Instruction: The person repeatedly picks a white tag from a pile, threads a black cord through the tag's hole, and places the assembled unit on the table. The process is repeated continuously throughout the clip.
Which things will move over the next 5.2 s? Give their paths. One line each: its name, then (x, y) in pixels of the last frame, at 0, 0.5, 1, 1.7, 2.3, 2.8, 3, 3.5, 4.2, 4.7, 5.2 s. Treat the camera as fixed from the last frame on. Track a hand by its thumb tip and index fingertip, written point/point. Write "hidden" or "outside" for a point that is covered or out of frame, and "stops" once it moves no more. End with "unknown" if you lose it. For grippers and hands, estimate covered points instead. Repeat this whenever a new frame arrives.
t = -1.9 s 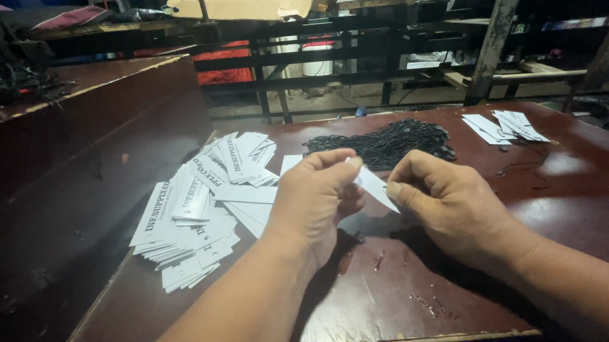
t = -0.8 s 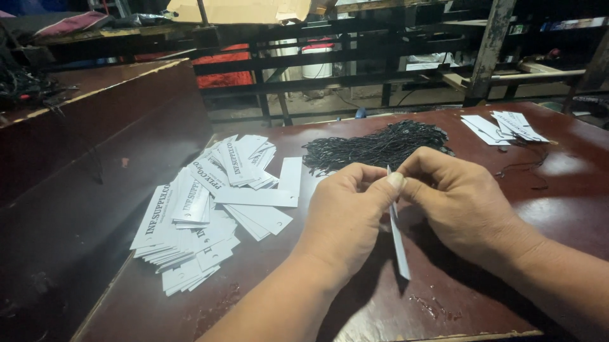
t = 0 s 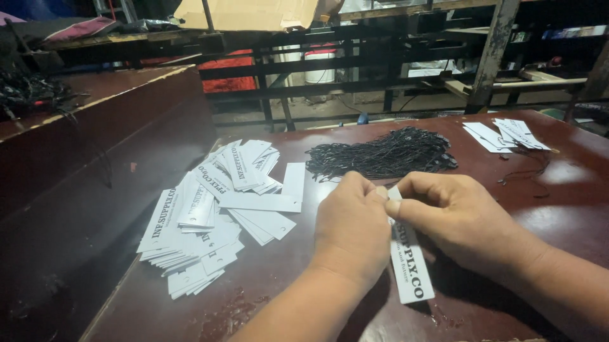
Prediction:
white printed hang tag: (407, 249) (494, 196) (512, 196) (588, 163) (545, 135) (534, 142) stops
thin black cord: (389, 195) (402, 182) (447, 212) (523, 206) (524, 170) hidden hidden hidden hidden hidden hidden
thin black cord: hidden hidden hidden hidden hidden hidden hidden (436, 172) (450, 176) (465, 210) (455, 208)
left hand: (375, 188)/(376, 205) (332, 172)/(347, 187) (386, 199)/(383, 218) (402, 212)/(394, 229) (403, 212)/(395, 230) (402, 212)/(393, 229) (401, 213)/(392, 231) (399, 212)/(390, 227) (372, 195)/(375, 202) (382, 204)/(371, 211) (439, 215)/(447, 207)
right hand: (395, 202)/(399, 220) (470, 169)/(455, 174) (508, 201)/(497, 186) (547, 180)/(567, 192) (542, 157)/(552, 160) (470, 165)/(472, 158) (445, 162)/(455, 163) (455, 153)/(465, 154) (502, 166)/(499, 161) (511, 168)/(510, 161) (481, 172)/(480, 167)

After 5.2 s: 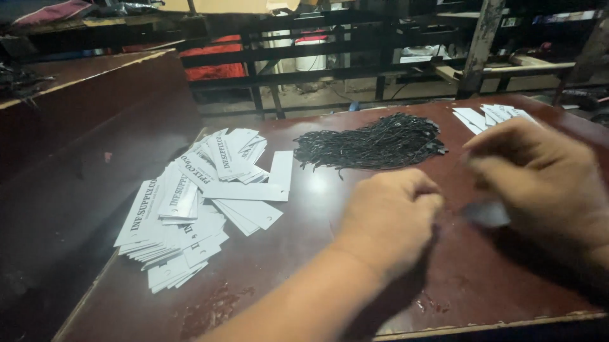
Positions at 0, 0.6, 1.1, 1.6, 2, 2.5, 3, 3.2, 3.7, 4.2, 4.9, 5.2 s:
white printed hang tag: (225, 156) (225, 156) (225, 156) (220, 146) (210, 127) (222, 138) (301, 133) (365, 188) (378, 169) (396, 209) (398, 215) (399, 215)
thin black cord: (448, 192) (435, 189) (391, 184) (405, 189) (405, 190) (405, 192) (405, 192) (407, 199) (411, 215) (415, 232) (413, 236) (412, 240)
left hand: (432, 198)/(440, 190) (376, 171)/(354, 212) (388, 158)/(376, 223) (236, 164)/(214, 167) (204, 144)/(198, 152) (190, 165)/(199, 164) (259, 158)/(276, 149) (323, 180)/(344, 179) (374, 154)/(362, 154) (391, 160)/(394, 165) (390, 163)/(398, 176) (391, 166)/(400, 179)
right hand: (474, 155)/(474, 149) (478, 165)/(465, 149) (385, 190)/(388, 195) (400, 163)/(405, 178) (399, 163)/(403, 178) (398, 164)/(402, 179) (400, 165)/(403, 180) (399, 169)/(401, 178) (399, 167)/(403, 182) (398, 169)/(396, 176) (403, 170)/(398, 178) (403, 169)/(399, 180)

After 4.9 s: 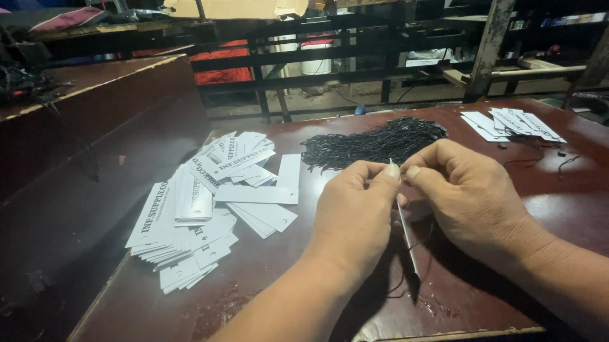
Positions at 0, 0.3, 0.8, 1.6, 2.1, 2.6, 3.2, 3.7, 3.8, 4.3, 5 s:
white printed hang tag: (404, 220) (405, 221) (407, 222) (424, 227) (548, 208) (528, 206) (546, 202) (607, 163) (600, 157) (568, 129) (550, 125)
thin black cord: (419, 241) (418, 245) (416, 248) (424, 250) (458, 204) (464, 212) (484, 217) (556, 201) (557, 194) (562, 162) hidden
left hand: (396, 168)/(403, 181) (397, 172)/(406, 184) (391, 171)/(405, 188) (368, 180)/(373, 194) (388, 194)/(388, 207) (394, 196)/(395, 215) (410, 210)/(404, 219) (427, 219)/(415, 229) stops
right hand: (409, 175)/(404, 183) (409, 174)/(405, 185) (410, 179)/(403, 187) (402, 188)/(397, 203) (507, 201)/(498, 208) (520, 206)/(528, 188) (528, 213)/(551, 220) (578, 173)/(596, 170) unknown

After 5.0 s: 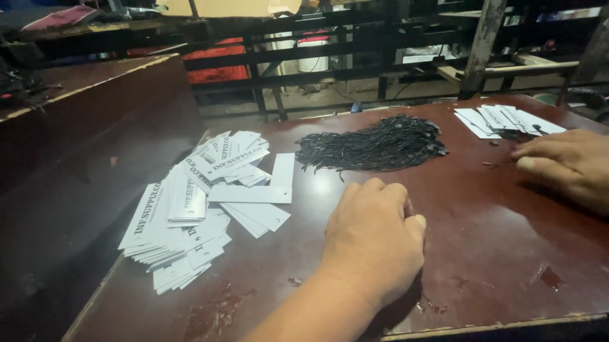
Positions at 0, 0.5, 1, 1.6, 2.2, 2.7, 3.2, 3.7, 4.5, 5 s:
thin black cord: hidden hidden hidden hidden hidden hidden hidden (419, 158) (410, 167) (414, 167)
left hand: (415, 216)/(405, 226) (415, 214)/(406, 226) (413, 213)/(404, 227) (412, 213)/(405, 227) (410, 213)/(403, 227) (408, 213)/(403, 228) (271, 191)/(263, 182) (253, 197)/(257, 195) (258, 194)/(258, 196) (258, 195)/(260, 195)
right hand: (521, 161)/(513, 153) (512, 149)/(518, 141) (536, 146)/(549, 155) (532, 146)/(531, 142) (520, 158)/(561, 126) (544, 154)/(548, 153) (436, 182)/(435, 168) (440, 168)/(440, 151) (439, 163)/(453, 169) (448, 164)/(452, 174)

